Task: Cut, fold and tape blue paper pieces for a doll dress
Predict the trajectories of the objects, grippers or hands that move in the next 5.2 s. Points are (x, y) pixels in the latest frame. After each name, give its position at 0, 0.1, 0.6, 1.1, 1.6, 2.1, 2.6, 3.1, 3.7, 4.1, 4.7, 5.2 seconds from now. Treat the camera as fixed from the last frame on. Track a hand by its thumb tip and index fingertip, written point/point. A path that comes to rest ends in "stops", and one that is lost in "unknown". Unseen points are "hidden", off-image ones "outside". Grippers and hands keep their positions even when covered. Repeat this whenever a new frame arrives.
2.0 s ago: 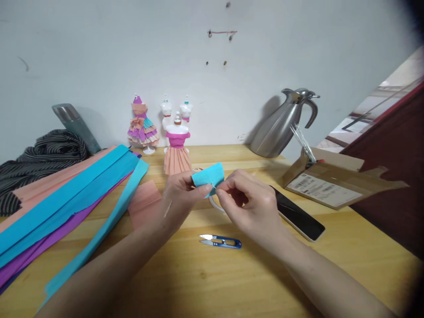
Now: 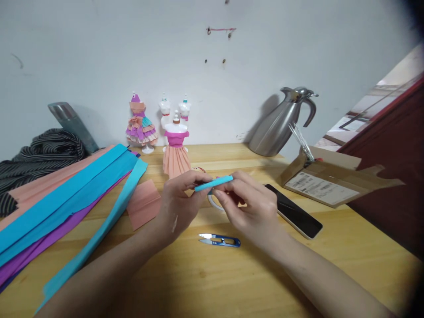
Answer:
small blue paper piece: (213, 184) (213, 184) (221, 190) (222, 193) (220, 191) (215, 184) (227, 221) (225, 219) (218, 189) (209, 181) (202, 177) (206, 174)
blue-handled thread snips: (220, 240) (220, 240) (220, 240) (220, 240) (220, 240) (220, 240) (220, 240) (220, 240) (220, 240) (215, 241) (199, 269) (213, 203)
left hand: (210, 187)/(217, 187) (208, 186)/(215, 188) (204, 197)/(220, 201) (208, 202)/(213, 201) (203, 199)/(214, 200) (202, 194)/(209, 194) (218, 207)/(221, 218) (220, 207)/(218, 217) (219, 190)/(213, 190) (210, 182)/(205, 184) (205, 180)/(197, 182) (209, 175)/(202, 174)
right hand: (221, 189)/(219, 200) (220, 189)/(216, 197) (222, 193)/(221, 204) (224, 193)/(228, 212) (219, 193)/(219, 203) (221, 186)/(217, 196) (227, 197)/(223, 205) (231, 203)/(226, 214) (238, 174)/(237, 179) (228, 246)/(227, 240) (207, 270)/(184, 271) (215, 199)/(210, 220)

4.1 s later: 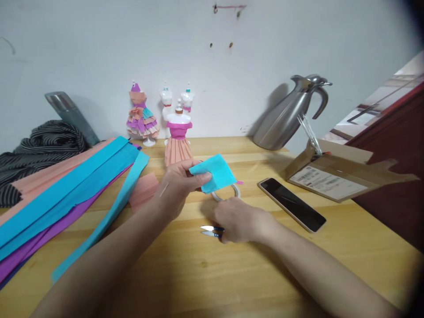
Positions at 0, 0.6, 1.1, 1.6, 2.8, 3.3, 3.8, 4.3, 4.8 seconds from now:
small blue paper piece: (214, 173) (206, 169) (210, 166) (207, 169) (213, 174) (217, 177) (217, 177) (221, 171) (228, 166)
blue-handled thread snips: (217, 232) (202, 260) (220, 196) (232, 172) (234, 178) (241, 182) (243, 185) (240, 181) (246, 180)
left hand: (215, 174)/(209, 176) (209, 172)/(200, 174) (214, 167)/(206, 165) (213, 171)/(209, 165) (219, 175)/(219, 174) (221, 177)/(221, 173) (219, 177)/(221, 176) (204, 177)/(224, 176) (211, 185)/(229, 172)
right hand: (231, 237)/(229, 231) (209, 260)/(187, 261) (221, 192)/(214, 213) (229, 179)/(221, 168) (230, 183)/(231, 188) (236, 185)/(232, 188) (235, 185)/(233, 190) (228, 180)/(227, 188) (231, 179)/(233, 187)

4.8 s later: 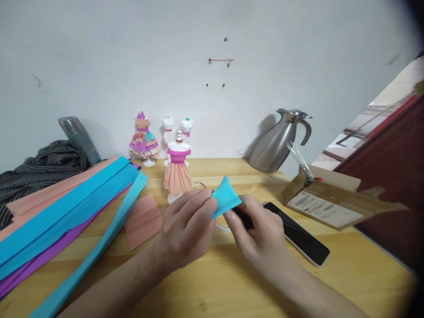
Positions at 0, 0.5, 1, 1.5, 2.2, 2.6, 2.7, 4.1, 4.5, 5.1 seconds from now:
small blue paper piece: (224, 197) (222, 201) (218, 202) (201, 193) (200, 195) (199, 196) (199, 197) (200, 194) (198, 196) (192, 236)
blue-handled thread snips: (240, 215) (234, 218) (236, 229) (220, 216) (217, 216) (217, 216) (217, 216) (223, 209) stops
left hand: (209, 216)/(224, 206) (195, 202)/(207, 199) (221, 222)/(223, 202) (199, 193)/(207, 194) (194, 196)/(204, 190) (194, 197)/(204, 192) (193, 197)/(203, 192) (204, 198)/(202, 186) (200, 200)/(202, 188) (192, 219)/(197, 217)
right hand: (228, 209)/(230, 218) (225, 205)/(221, 208) (224, 206)/(219, 212) (213, 203)/(216, 211) (211, 203)/(216, 213) (211, 204)/(214, 211) (211, 204)/(214, 211) (216, 212)/(217, 202) (216, 213)/(215, 201) (215, 209)/(213, 198)

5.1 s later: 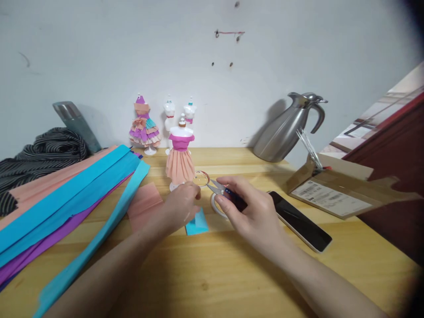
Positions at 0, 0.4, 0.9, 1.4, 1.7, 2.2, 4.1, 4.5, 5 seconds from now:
small blue paper piece: (196, 223) (196, 223) (196, 223) (196, 223) (196, 223) (196, 223) hidden (205, 213) (211, 195)
blue-handled thread snips: (227, 193) (226, 193) (227, 190) (228, 191) (227, 191) (239, 195) (243, 191) (240, 184) (245, 182)
left hand: (194, 207)/(199, 204) (196, 200)/(198, 204) (218, 192)/(214, 195) (218, 194)/(214, 195) (216, 192)/(213, 197) (211, 198)/(209, 205) unknown
right hand: (219, 196)/(217, 185) (219, 196)/(216, 185) (220, 194)/(217, 183) (221, 193)/(216, 183) (220, 194)/(216, 184) (219, 197)/(219, 195) (225, 191)/(229, 200) (222, 181)/(227, 184) (225, 180)/(232, 179)

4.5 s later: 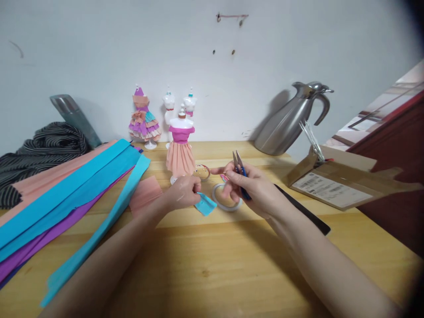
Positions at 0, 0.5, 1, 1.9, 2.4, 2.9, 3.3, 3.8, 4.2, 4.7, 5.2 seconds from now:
small blue paper piece: (205, 204) (211, 186) (212, 184) (215, 181) (212, 177) (211, 178) (212, 179) (213, 180) (213, 179) (210, 182) (205, 169)
blue-handled thread snips: (241, 175) (246, 173) (251, 171) (253, 170) (236, 178) (235, 179) (233, 181) (233, 182) (232, 182) (231, 184) (228, 186)
left hand: (195, 196)/(197, 196) (203, 185)/(199, 179) (216, 186)/(216, 183) (220, 188)/(218, 188) (214, 183)/(214, 186) unknown
right hand: (222, 172)/(228, 176) (226, 171)/(233, 171) (231, 168)/(236, 168) (232, 165)/(238, 165) (224, 181)/(231, 190) (222, 180)/(230, 190) (222, 182)/(229, 191) (222, 181)/(228, 190) (222, 180)/(229, 190) (217, 185)/(222, 190) (225, 186)/(217, 195)

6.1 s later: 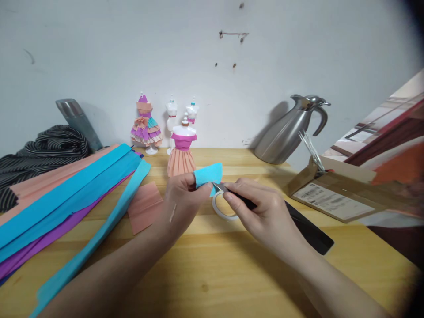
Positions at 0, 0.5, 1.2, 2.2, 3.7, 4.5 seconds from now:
small blue paper piece: (209, 178) (209, 178) (208, 180) (214, 183) (221, 189) (224, 187)
blue-handled thread snips: (233, 194) (233, 195) (235, 193) (257, 179) (246, 182) (247, 178)
left hand: (215, 186)/(216, 195) (215, 185)/(213, 195) (214, 185)/(215, 195) (220, 188)/(219, 196) (226, 194)/(226, 195) (220, 180)/(212, 197)
right hand: (227, 195)/(221, 201) (228, 195)/(221, 199) (229, 193)/(222, 194) (239, 184)/(239, 178) (228, 187)/(235, 194) (230, 186)/(240, 193)

